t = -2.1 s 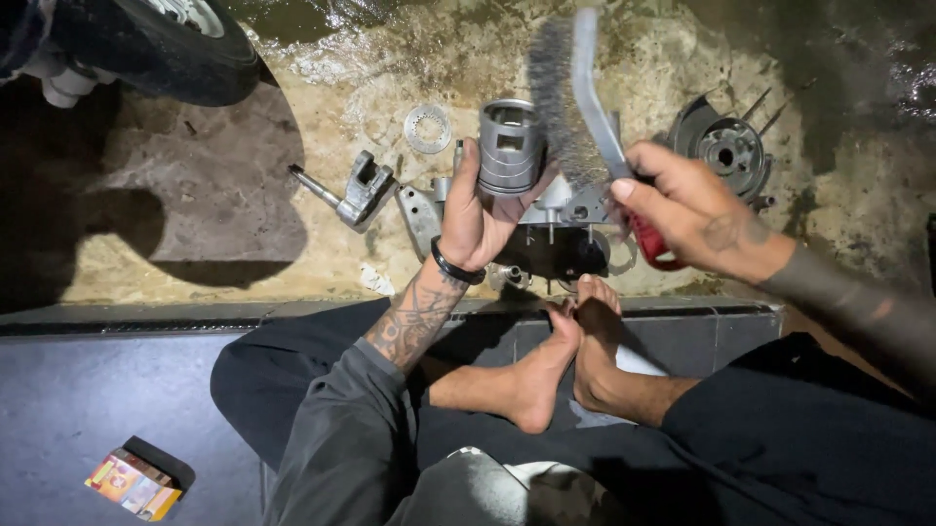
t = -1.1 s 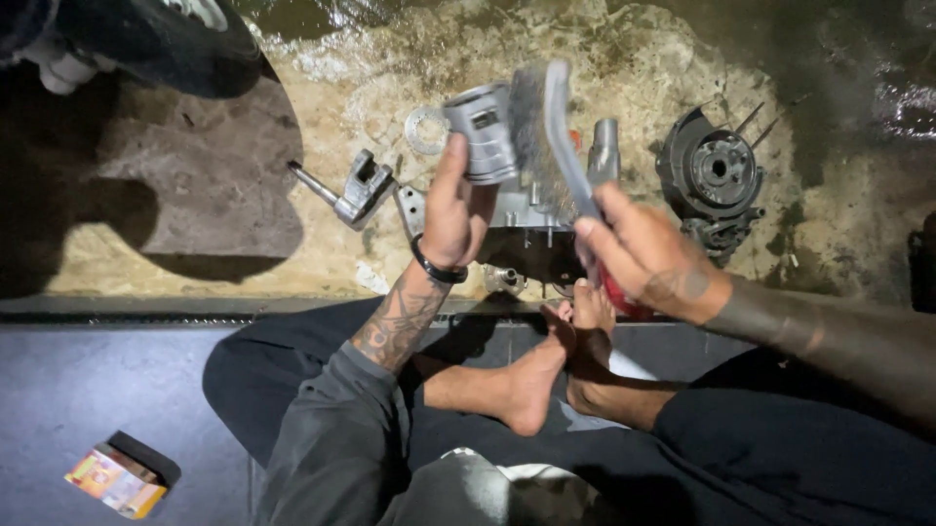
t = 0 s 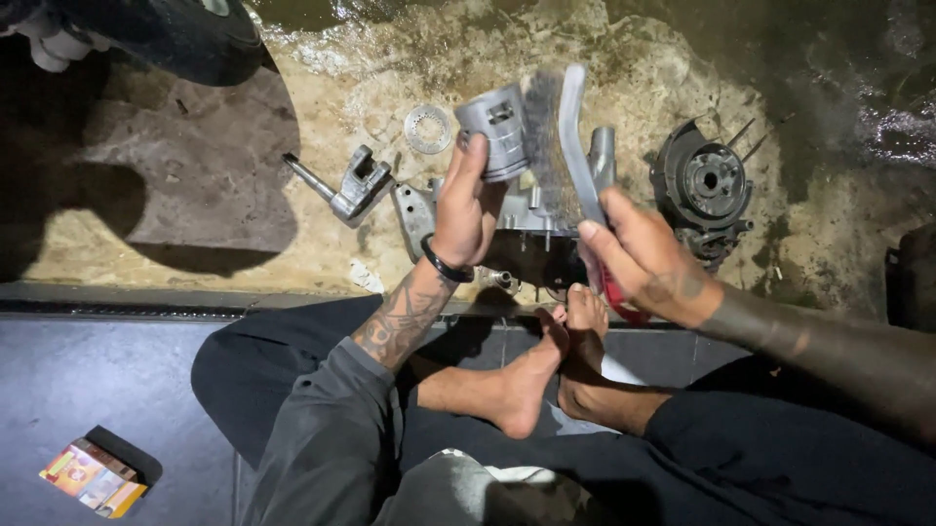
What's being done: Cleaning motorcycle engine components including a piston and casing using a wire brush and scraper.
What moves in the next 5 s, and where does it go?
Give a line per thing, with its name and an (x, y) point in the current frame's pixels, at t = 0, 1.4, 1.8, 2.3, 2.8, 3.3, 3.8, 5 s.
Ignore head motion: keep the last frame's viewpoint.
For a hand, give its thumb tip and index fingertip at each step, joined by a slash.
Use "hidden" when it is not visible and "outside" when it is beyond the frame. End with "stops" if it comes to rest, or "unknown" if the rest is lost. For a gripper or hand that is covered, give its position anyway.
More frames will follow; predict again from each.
silver metal piston: (496, 134) (525, 175) (529, 185) (619, 369) (571, 456) (569, 482) (605, 489) (606, 475)
wire brush with red handle: (584, 187) (626, 147) (692, 180) (850, 239) (812, 251) (855, 264) (816, 239) hidden
left hand: (478, 144)/(490, 111) (491, 166)/(528, 141) (500, 182)/(542, 167) (617, 347)/(610, 311) (555, 434)/(583, 416) (536, 471)/(574, 443) (575, 477)/(605, 440) (578, 489)/(600, 380)
right hand: (584, 228)/(590, 234) (628, 181)/(617, 189) (697, 226)/(695, 234) (849, 259)/(834, 243) (816, 250)/(808, 235) (875, 253)/(852, 226) (824, 249)/(817, 229) (721, 223)/(714, 226)

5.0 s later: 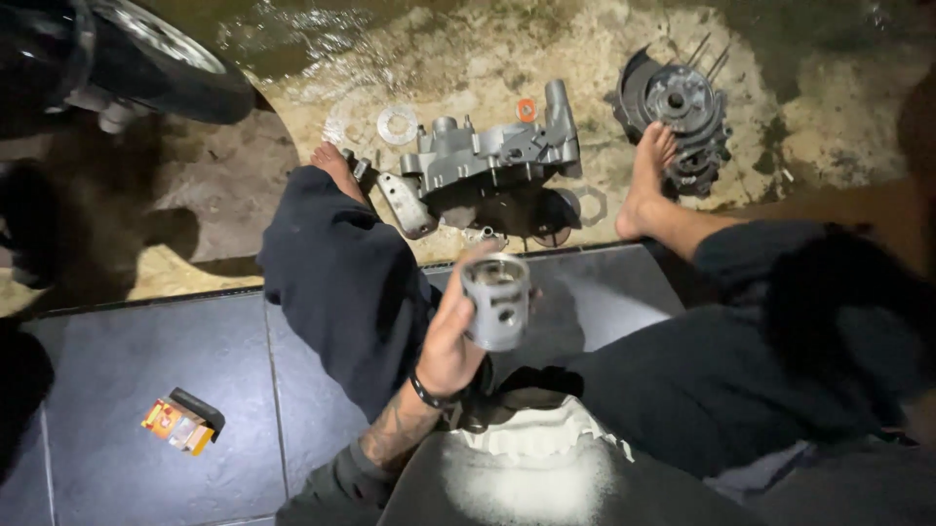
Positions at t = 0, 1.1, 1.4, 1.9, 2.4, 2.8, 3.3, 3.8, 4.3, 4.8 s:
silver metal piston: (497, 301) outside outside outside outside (513, 30) (519, 24) (524, 33) (527, 25) (524, 32)
left hand: (463, 302)/(491, 241) outside outside outside outside outside outside/(510, 0) outside/(511, 13) outside/(514, 4) outside/(512, 8)
right hand: (658, 125)/(669, 133) outside outside outside outside outside outside outside outside outside

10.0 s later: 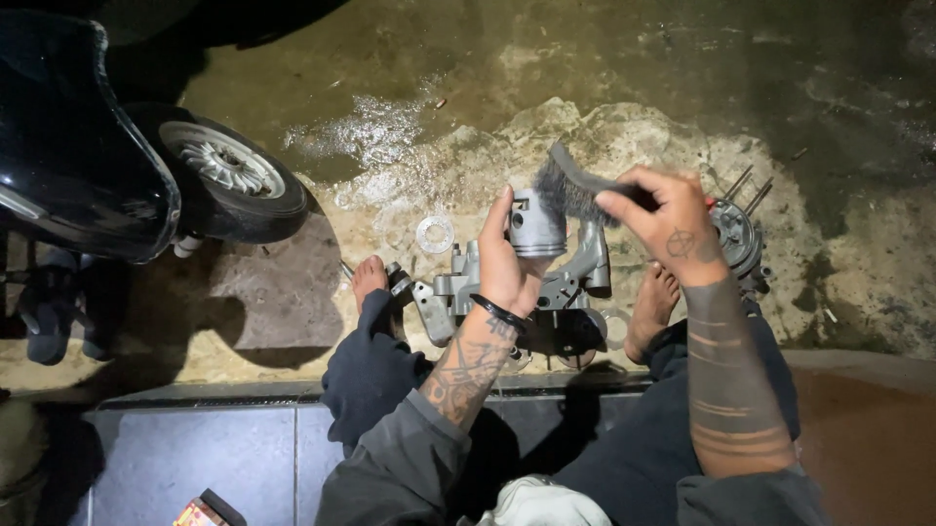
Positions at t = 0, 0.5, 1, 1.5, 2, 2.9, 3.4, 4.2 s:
wire brush with red handle: (614, 187) (604, 207) (603, 213) (610, 197) (614, 188) (608, 203) stops
right hand: (600, 197)/(611, 195) (589, 221)/(599, 212) (591, 231)/(603, 223) (593, 209)/(608, 200) (599, 202)/(613, 194) (593, 217)/(603, 208) (596, 216)/(605, 206) (597, 210)/(609, 202)

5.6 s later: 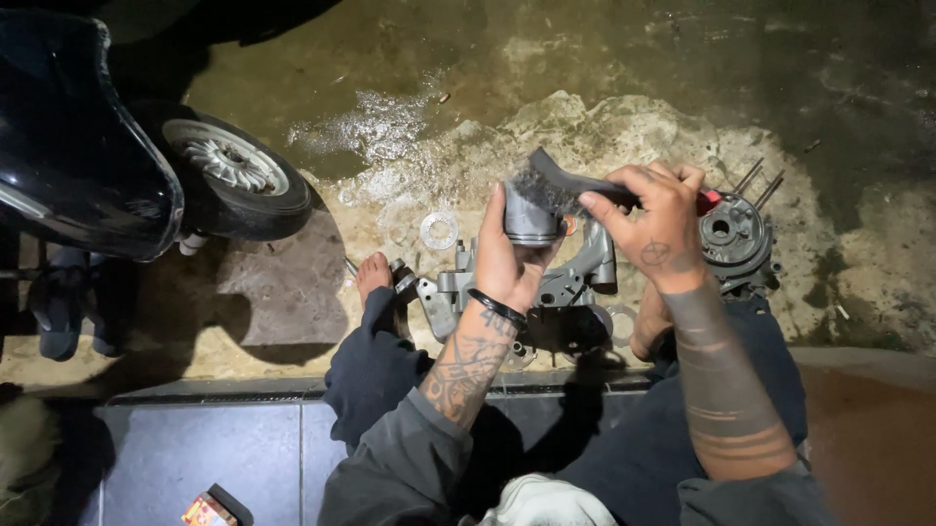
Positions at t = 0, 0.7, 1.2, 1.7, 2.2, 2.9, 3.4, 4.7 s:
wire brush with red handle: (603, 188) (613, 185) (617, 187) (615, 189) (619, 188) (622, 182) (621, 178) (608, 189)
left hand: (495, 183)/(522, 195) (492, 182)/(528, 196) (492, 182)/(533, 193) (487, 177)/(538, 190) (490, 179)/(531, 199) (487, 179)/(530, 195) (492, 180)/(521, 174) (516, 197)/(504, 162)
right hand: (576, 195)/(603, 193) (587, 191)/(608, 185) (592, 196)/(604, 192) (596, 196)/(605, 194) (599, 198)/(611, 192) (599, 192)/(613, 186) (598, 187)/(618, 182) (580, 198)/(601, 190)

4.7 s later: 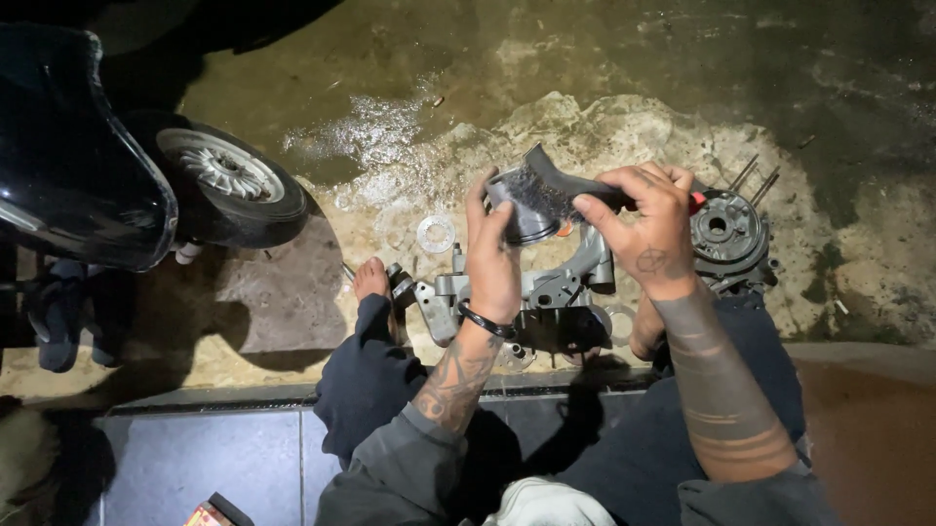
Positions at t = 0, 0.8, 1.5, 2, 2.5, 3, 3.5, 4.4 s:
silver metal piston: (522, 207) (528, 215) (533, 215) stops
wire brush with red handle: (597, 190) (615, 177) (612, 183) (633, 171) (625, 171) (633, 156) (600, 184) (608, 181)
left hand: (506, 200)/(494, 165) (499, 204)/(514, 162) (521, 205)/(512, 172) (546, 215)/(514, 169) (528, 202)/(530, 176) (532, 197)/(513, 165) (526, 203)/(513, 168) (541, 206)/(509, 173)
right hand: (569, 199)/(591, 191) (588, 183)/(594, 186) (591, 196)/(608, 186) (607, 177)/(618, 168) (598, 170)/(620, 166) (607, 158)/(627, 153) (587, 188)/(595, 178) (595, 182)/(601, 176)

